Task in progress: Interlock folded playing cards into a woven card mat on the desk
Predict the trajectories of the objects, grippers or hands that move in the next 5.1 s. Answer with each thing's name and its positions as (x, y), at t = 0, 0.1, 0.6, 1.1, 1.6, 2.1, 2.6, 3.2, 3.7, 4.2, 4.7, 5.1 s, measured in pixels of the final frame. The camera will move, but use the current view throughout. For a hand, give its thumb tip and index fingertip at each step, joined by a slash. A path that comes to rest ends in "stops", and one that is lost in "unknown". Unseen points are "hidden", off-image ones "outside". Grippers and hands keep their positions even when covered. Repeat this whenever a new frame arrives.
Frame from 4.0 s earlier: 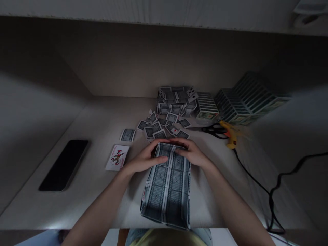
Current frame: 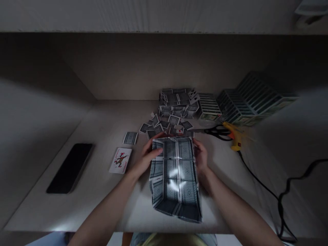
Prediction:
woven playing-card box: (175, 179) (174, 178) (177, 186) stops
folded blue-backed playing card: hidden hidden hidden hidden (183, 135) (183, 135) (186, 135) (186, 138) (187, 143) (188, 144) (177, 145) (176, 146)
left hand: (161, 148)/(163, 134) (160, 147)/(162, 135) (163, 147)/(167, 146) (164, 146)/(168, 146) (164, 147)/(169, 145) stops

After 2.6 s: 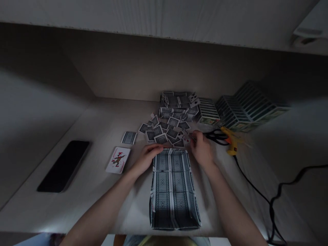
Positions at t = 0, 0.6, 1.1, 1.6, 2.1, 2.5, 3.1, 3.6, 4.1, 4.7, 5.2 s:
woven playing-card box: (174, 189) (173, 188) (174, 189) (173, 188) (174, 188) (174, 189) (173, 190) (172, 191) (172, 190) (173, 190) (182, 193)
folded blue-backed playing card: (185, 137) (185, 141) (186, 145) (187, 147) (176, 147) (175, 148) (174, 149) (173, 149) stops
left hand: (163, 149)/(169, 148) (163, 148)/(169, 148) (164, 147)/(169, 147) (164, 148)/(169, 147) (164, 148)/(169, 147) (164, 148)/(170, 148) (164, 148)/(171, 148) (165, 148)/(171, 148) (165, 148)/(172, 149) (165, 148)/(172, 149) (169, 160)/(175, 152)
right hand: (193, 141)/(191, 134) (193, 139)/(193, 135) (192, 145)/(189, 143) (193, 147)/(189, 144) (184, 150)/(178, 147) (181, 149)/(176, 147) (180, 148)/(177, 148) (184, 150)/(175, 148) stops

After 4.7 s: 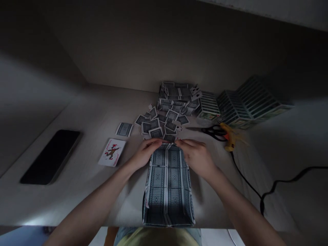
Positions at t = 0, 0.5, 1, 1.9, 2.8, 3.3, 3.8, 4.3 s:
woven playing-card box: (169, 185) (178, 188) (178, 189) (177, 190) (170, 180) (177, 160) (173, 167) (170, 170)
left hand: (163, 142)/(169, 143) (166, 154)/(172, 146) (164, 151)/(172, 147) (166, 150)/(174, 146) (151, 138)/(157, 137) (146, 131)/(155, 130) (142, 128)/(159, 133) (142, 127)/(157, 134)
right hand: (185, 147)/(173, 143) (185, 145)/(172, 143) (185, 148)/(173, 145) (181, 150)/(171, 147) (196, 133)/(177, 137) unknown

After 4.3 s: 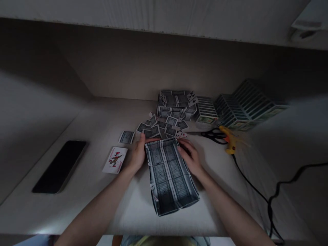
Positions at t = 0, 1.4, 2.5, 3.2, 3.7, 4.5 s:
woven playing-card box: (171, 176) (169, 185) (168, 195) (174, 185) (178, 171) (177, 172)
folded blue-backed playing card: hidden hidden (188, 137) (184, 146) (183, 144) (181, 143)
left hand: (143, 134)/(158, 140) (159, 142)/(164, 145) (161, 152)/(171, 152) (151, 151)/(163, 145) (158, 151)/(161, 139) (158, 142)/(161, 142)
right hand: (179, 149)/(176, 142) (190, 140)/(180, 140) (193, 133)/(189, 135) (186, 150)/(181, 152) (187, 155)/(182, 151) (184, 154)/(180, 150)

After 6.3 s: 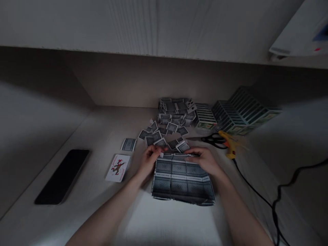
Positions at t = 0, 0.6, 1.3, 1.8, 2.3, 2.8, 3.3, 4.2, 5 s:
folded blue-backed playing card: (183, 147) (183, 147) (181, 149) (182, 149) (193, 137) (172, 154) stops
left hand: (162, 149)/(157, 155) (162, 155)/(164, 152) (157, 155)/(161, 151) (159, 154)/(164, 153) (161, 153)/(164, 156) (159, 152)/(162, 157) (158, 152)/(160, 157) (158, 151)/(157, 159) (161, 156)/(161, 158)
right hand: (186, 158)/(184, 155) (185, 158)/(184, 155) (184, 160)/(182, 157) (185, 159)/(184, 157) (195, 146)/(194, 138) (180, 155)/(175, 153) stops

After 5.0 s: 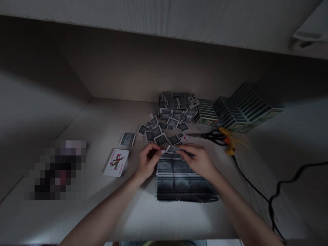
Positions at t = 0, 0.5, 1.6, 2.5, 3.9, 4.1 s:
woven playing-card box: (186, 178) (187, 179) (188, 180) (188, 182) (188, 182) (189, 184)
folded blue-backed playing card: (171, 149) (171, 151) (167, 150) (163, 150) hidden hidden
left hand: (162, 151)/(162, 153) (162, 152)/(163, 154) (158, 148)/(169, 153) (165, 164)/(169, 148) (165, 166)/(168, 141) (165, 166)/(170, 141)
right hand: (179, 152)/(174, 150) (178, 152)/(174, 151) (172, 153)/(170, 153) (169, 153)/(165, 153) (170, 156)/(163, 153) (167, 155)/(163, 152)

